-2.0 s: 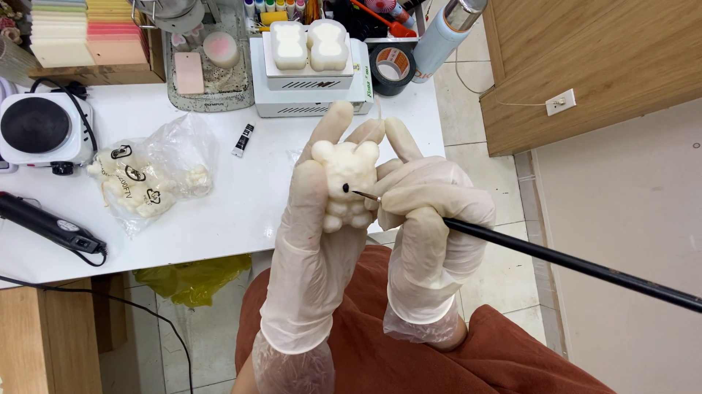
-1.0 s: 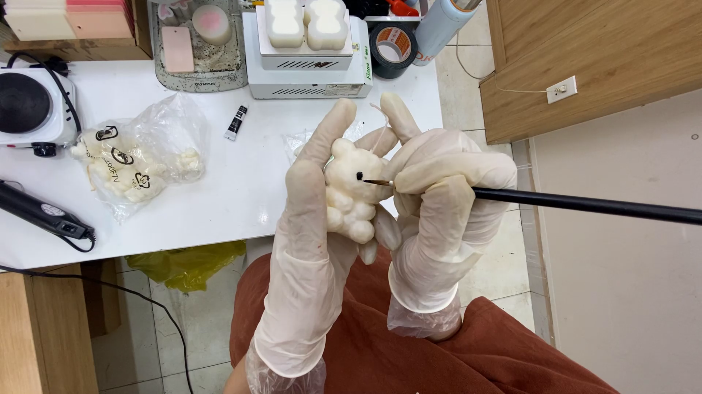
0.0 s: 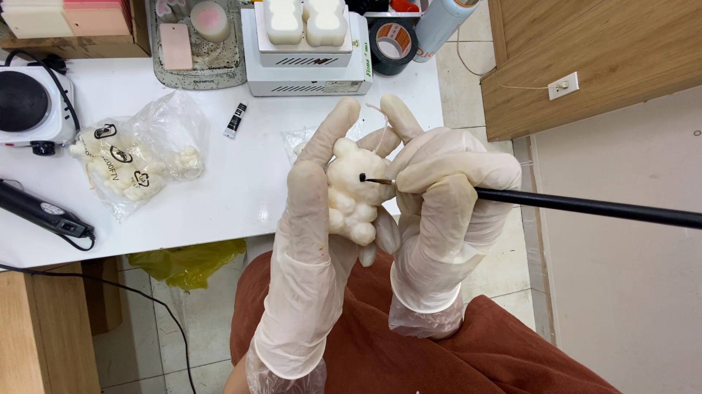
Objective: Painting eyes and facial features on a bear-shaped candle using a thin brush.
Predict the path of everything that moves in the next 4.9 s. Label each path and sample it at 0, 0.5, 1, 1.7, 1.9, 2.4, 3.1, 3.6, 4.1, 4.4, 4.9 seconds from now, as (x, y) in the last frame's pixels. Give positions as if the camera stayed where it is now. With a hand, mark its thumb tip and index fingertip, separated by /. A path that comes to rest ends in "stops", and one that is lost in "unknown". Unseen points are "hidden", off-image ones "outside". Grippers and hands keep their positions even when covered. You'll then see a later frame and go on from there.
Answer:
thin black paintbrush: (543, 200) (543, 198) (548, 199) (548, 199) (548, 197) (549, 196) (551, 193) (553, 196) (552, 194) (553, 193) (574, 195)
right hand: (455, 185)/(427, 186) (458, 179)/(428, 182) (465, 180)/(430, 187) (459, 182)/(429, 184) (462, 178)/(432, 181) (458, 168)/(432, 178) (471, 171)/(435, 186) (465, 178)/(432, 186) (462, 172)/(434, 183) (460, 165)/(437, 182) (487, 173)/(455, 184)

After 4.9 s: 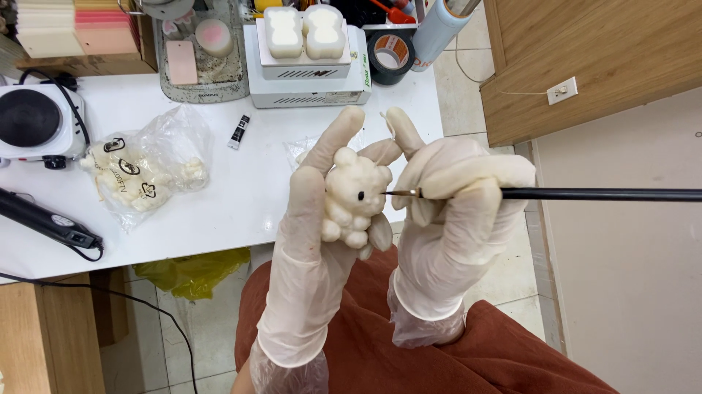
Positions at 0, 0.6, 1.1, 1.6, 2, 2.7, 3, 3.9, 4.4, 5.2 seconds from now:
white bear-shaped candle: (353, 198) (327, 186) (318, 179) (296, 170) (289, 155) (284, 146) (264, 161) (310, 187) (281, 182) (240, 167)
thin black paintbrush: (559, 194) (557, 244) (537, 226) (499, 206) hidden hidden hidden (342, 179) (312, 167) (277, 142)
yellow sculpting tool with white tips: hidden hidden hidden hidden hidden hidden hidden hidden outside (275, 25)
left hand: (288, 172)/(353, 118) (272, 184)/(312, 107) (251, 172)/(306, 109) (232, 157)/(291, 106) (240, 144)/(284, 105) (236, 131)/(275, 97) (210, 150)/(264, 111) (270, 157)/(334, 153) (236, 144)/(306, 151) (198, 151)/(258, 142)
right hand: (476, 174)/(447, 185) (498, 201)/(467, 185) (490, 163)/(474, 132) (495, 133)/(485, 99) (689, 141)/(691, 120) (696, 232)/(671, 209) outside/(680, 242) (360, 165)/(353, 105) (411, 137)/(393, 114) (303, 28)/(307, 25)

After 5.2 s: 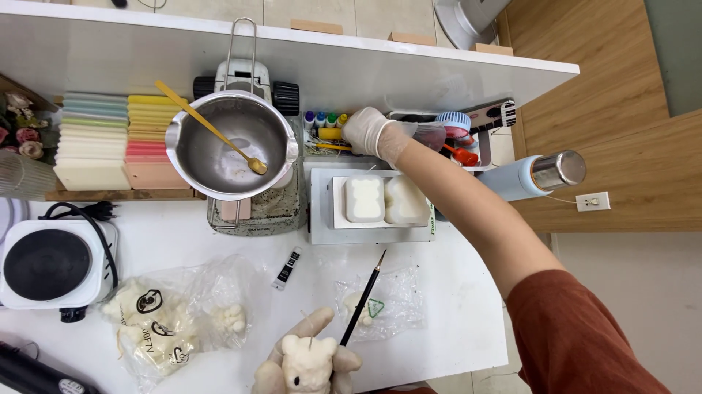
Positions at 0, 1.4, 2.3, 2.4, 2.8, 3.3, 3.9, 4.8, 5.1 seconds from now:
white bear-shaped candle: (308, 367) outside outside outside outside outside outside outside outside
thin black paintbrush: (349, 332) outside outside outside outside outside outside outside outside
left hand: (266, 356)/(322, 318) outside outside outside outside outside outside outside outside

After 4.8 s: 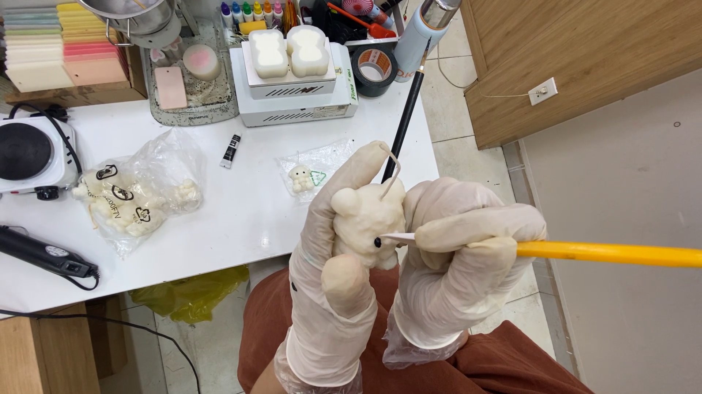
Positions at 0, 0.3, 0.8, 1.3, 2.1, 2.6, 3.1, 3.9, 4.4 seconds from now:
white bear-shaped candle: (369, 227) (370, 226) (370, 225) (370, 225) (368, 224) (353, 213) (320, 206) (309, 205) (318, 223)
thin black paintbrush: (395, 148) (396, 148) (399, 149) (398, 149) (398, 150) (383, 157) (340, 155) (278, 127) (327, 132)
yellow sculpting tool with white tips: (557, 251) (557, 251) (558, 242) (552, 240) (552, 232) (547, 242) (496, 245) (407, 240) (427, 190)
left hand: (337, 281)/(364, 162) (338, 279)/(369, 162) (339, 275)/(370, 160) (338, 267)/(371, 162) (337, 256)/(372, 158) (292, 251)/(338, 134) (246, 221)/(299, 128) (222, 257)/(268, 142) (331, 232)/(267, 155)
right hand: (507, 251)/(451, 239) (505, 255)/(447, 242) (504, 243)/(445, 240) (497, 238)/(444, 232) (485, 230)/(433, 236) (490, 226)/(439, 228) (477, 218)/(456, 187) (313, 256)/(379, 176) (366, 235)/(375, 161)

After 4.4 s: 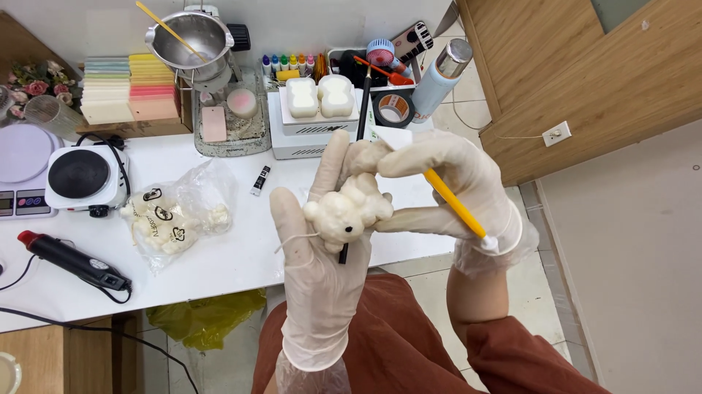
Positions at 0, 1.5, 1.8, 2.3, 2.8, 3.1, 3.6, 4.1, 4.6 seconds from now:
white bear-shaped candle: (348, 212) (327, 224) (325, 223) (291, 190) (287, 194) (333, 222) (339, 221) stops
thin black paintbrush: (360, 137) (297, 138) (295, 138) (262, 121) (258, 118) (312, 135) (318, 133) stops
yellow sculpting tool with white tips: (442, 189) (484, 268) (476, 239) (455, 296) (478, 264) (484, 268) (487, 281) stops
left hand: (361, 215)/(306, 156) (221, 265)/(275, 161) (223, 263)/(275, 160) (205, 220)/(240, 137) (199, 226)/(235, 138) (241, 253)/(292, 156) (240, 247)/(295, 153) stops
right hand: (387, 229)/(399, 162) (432, 272)/(403, 246) (440, 251)/(409, 240) (362, 296)/(356, 291) (399, 262)/(390, 267) (429, 255)/(414, 241) (426, 265)/(415, 251) (424, 265)/(407, 253) (426, 268)/(410, 249)

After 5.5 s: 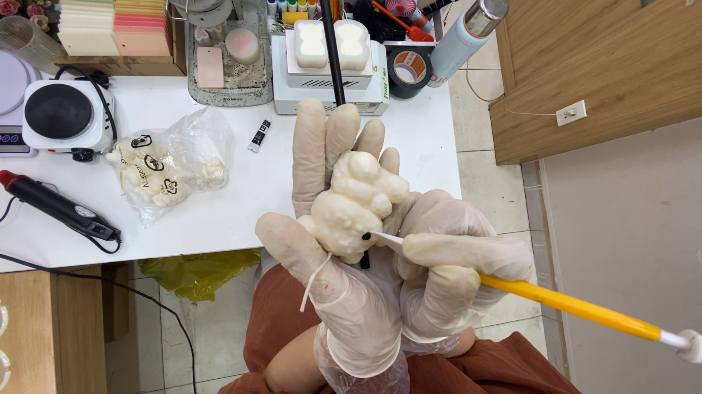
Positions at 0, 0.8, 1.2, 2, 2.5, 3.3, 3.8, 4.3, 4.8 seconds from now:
white bear-shaped candle: (353, 206) (354, 207) (369, 197) (371, 197) (344, 167) (379, 200) (383, 197) stops
thin black paintbrush: (339, 98) (341, 102) (386, 102) (395, 107) (351, 80) (403, 110) (406, 105) (413, 90) (414, 90)
yellow sculpting tool with white tips: (532, 292) (541, 280) (558, 263) (553, 241) (445, 333) (552, 257) (551, 254) stops
left hand: (236, 228)/(308, 122) (245, 228)/(313, 123) (269, 155)/(371, 100) (277, 149)/(381, 106) (259, 148)/(323, 82) (285, 145)/(389, 106) (296, 148)/(392, 107) stops
right hand: (462, 276)/(435, 247) (480, 260)/(446, 247) (483, 228)/(459, 233) (483, 229)/(462, 221) (358, 294)/(352, 287) (490, 234)/(465, 224) (477, 231)/(452, 224) (480, 236)/(452, 225) (480, 239)/(455, 224)

